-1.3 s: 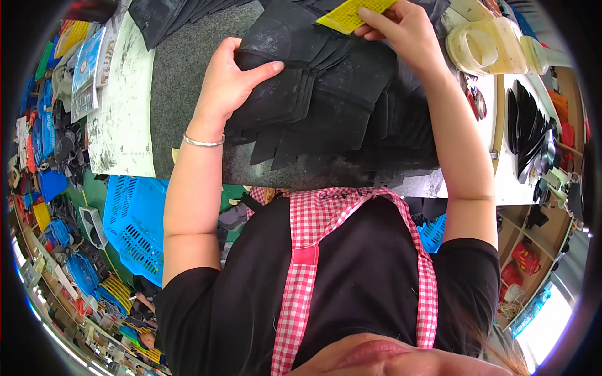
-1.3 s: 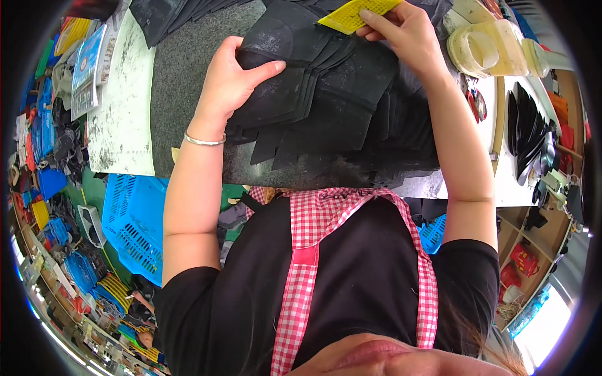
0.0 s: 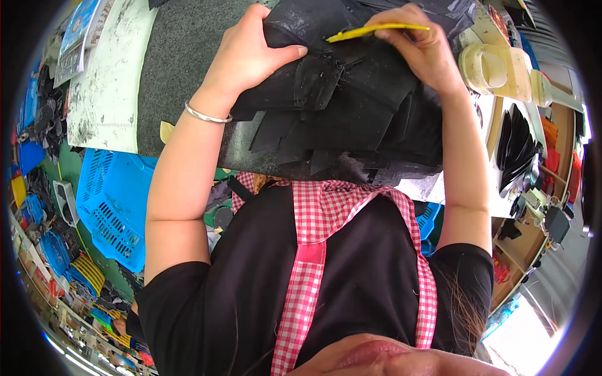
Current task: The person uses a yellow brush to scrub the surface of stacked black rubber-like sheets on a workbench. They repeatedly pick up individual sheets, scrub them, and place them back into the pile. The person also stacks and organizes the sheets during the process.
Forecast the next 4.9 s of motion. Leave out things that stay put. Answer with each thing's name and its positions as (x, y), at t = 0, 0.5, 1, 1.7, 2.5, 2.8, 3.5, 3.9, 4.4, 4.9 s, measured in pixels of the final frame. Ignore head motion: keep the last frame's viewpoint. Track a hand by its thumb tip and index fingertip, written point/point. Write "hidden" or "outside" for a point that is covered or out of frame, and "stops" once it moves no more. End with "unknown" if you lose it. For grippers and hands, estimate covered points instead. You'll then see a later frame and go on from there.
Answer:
yellow brush: (374, 30) (394, 42) (360, 83) (339, 102) (400, 40) (439, 46) (409, 52) (419, 65) (480, 84) (498, 91)
stack of black rubber sheets: (299, 55) (302, 53) (297, 49) (299, 50) (306, 52) (310, 53) (306, 43) (276, 47) (115, 19) (114, 20)
left hand: (301, 52)/(275, 24) (299, 53)/(273, 26) (290, 48)/(275, 20) (286, 50)/(282, 26) (284, 47)/(277, 16) (284, 51)/(275, 20) (285, 51)/(280, 29) (257, 44)/(267, 24) (105, 20)/(105, 19) (338, 86)/(302, 37)
right hand: (389, 34)/(379, 28) (406, 44)/(403, 33) (379, 74)/(367, 65) (358, 86)/(333, 82) (398, 52)/(395, 44) (434, 46)/(442, 47) (409, 62)/(404, 51) (424, 75)/(425, 64) (487, 92)/(490, 80) (504, 94)/(505, 93)

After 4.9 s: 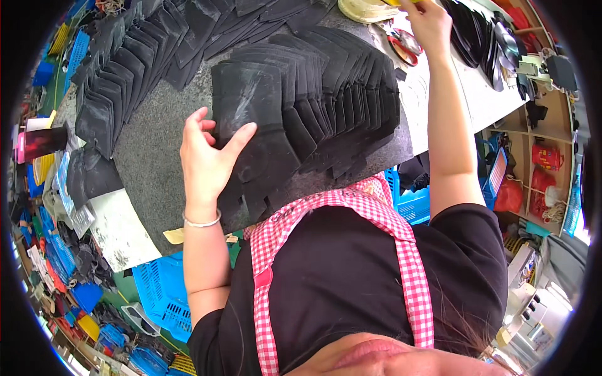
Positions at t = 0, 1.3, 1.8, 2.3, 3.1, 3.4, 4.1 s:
yellow brush: (399, 2) (298, 29) (252, 56) (274, 164) (245, 118) (332, 15) outside
stack of black rubber sheets: (256, 127) (225, 140) (234, 130) (234, 134) (230, 130) (153, 166) (97, 186)
left hand: (247, 129)/(204, 112) (214, 127)/(201, 104) (228, 121)/(201, 107) (227, 122)/(191, 112) (231, 119)/(194, 108) (129, 169)/(124, 155) (246, 121)/(199, 107)
right hand: outside (314, 24)/(304, 26) (264, 56)/(261, 52) (290, 150)/(268, 152) (257, 112)/(249, 107) (333, 17)/(331, 3) outside

